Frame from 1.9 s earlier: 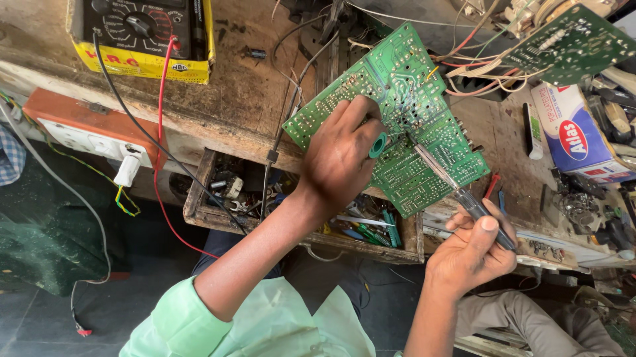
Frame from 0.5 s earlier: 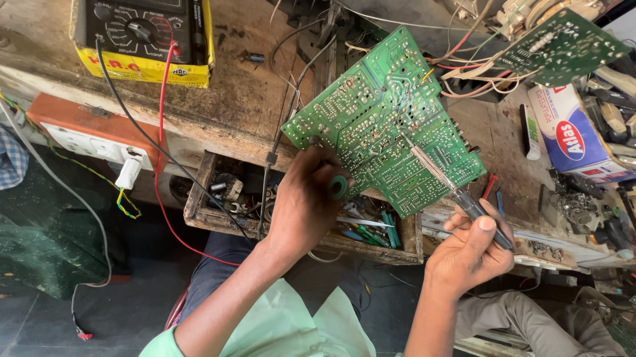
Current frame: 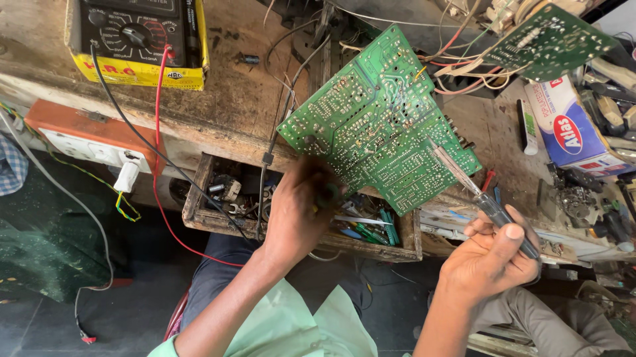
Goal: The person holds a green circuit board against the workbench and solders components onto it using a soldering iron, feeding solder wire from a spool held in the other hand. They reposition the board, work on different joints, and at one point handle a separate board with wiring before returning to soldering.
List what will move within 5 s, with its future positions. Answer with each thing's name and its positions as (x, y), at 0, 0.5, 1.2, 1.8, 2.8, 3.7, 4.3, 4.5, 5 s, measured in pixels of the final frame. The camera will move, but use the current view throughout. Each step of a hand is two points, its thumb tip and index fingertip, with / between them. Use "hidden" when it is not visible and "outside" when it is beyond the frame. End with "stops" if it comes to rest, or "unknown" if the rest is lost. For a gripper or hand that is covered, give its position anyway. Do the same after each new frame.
soldering iron with black handle: (481, 199) (486, 207) (467, 203) (451, 195) (461, 200) (454, 212) (455, 219) stops
green solder wire spool: (326, 193) (315, 210) (316, 212) (313, 212) (313, 212) (312, 209) stops
left hand: (339, 192)/(330, 186) (336, 207)/(330, 197) (334, 208)/(330, 198) (333, 209)/(328, 197) (332, 210)/(326, 197) (335, 207)/(323, 198) (334, 206)/(321, 203) stops
right hand: (517, 229)/(503, 215) (520, 236)/(505, 222) (497, 229)/(485, 213) (482, 221)/(471, 205) (494, 226)/(480, 210) (487, 240)/(476, 225) (487, 245)/(478, 232) (489, 248)/(478, 236) (487, 250)/(475, 238)

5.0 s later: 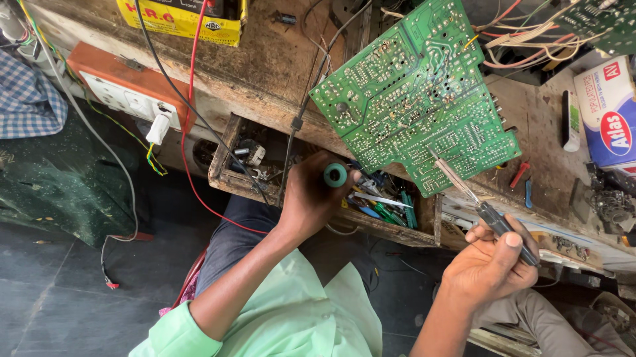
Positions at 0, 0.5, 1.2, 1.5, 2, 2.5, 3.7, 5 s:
soldering iron with black handle: (482, 207) (470, 204) (451, 188) (453, 184) stops
green solder wire spool: (334, 176) (333, 174) (355, 154) (354, 152) (359, 150) (362, 150) (338, 169) (338, 171)
left hand: (357, 175)/(343, 174) (357, 174)/(342, 174) (373, 145)/(358, 146) (375, 144)/(359, 143) (379, 144)/(365, 141) (383, 142)/(371, 140) (360, 161)/(348, 161) (361, 163)/(348, 163)
right hand: (515, 236)/(503, 224) (499, 232)/(493, 218) (476, 216)/(476, 200) (482, 210)/(477, 194) (485, 206)/(477, 192) (482, 211)/(479, 195) (481, 211)/(480, 196) (489, 215)/(486, 199)

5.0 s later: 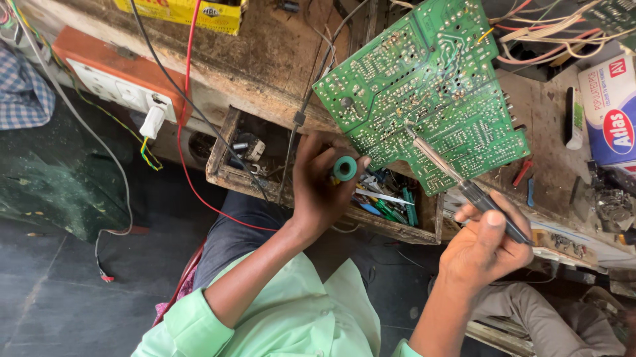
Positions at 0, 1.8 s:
green solder wire spool: (344, 170) (259, 50)
left hand: (367, 162)/(354, 161) (303, 255)/(301, 237)
right hand: (497, 217)/(494, 200) (524, 261)/(518, 263)

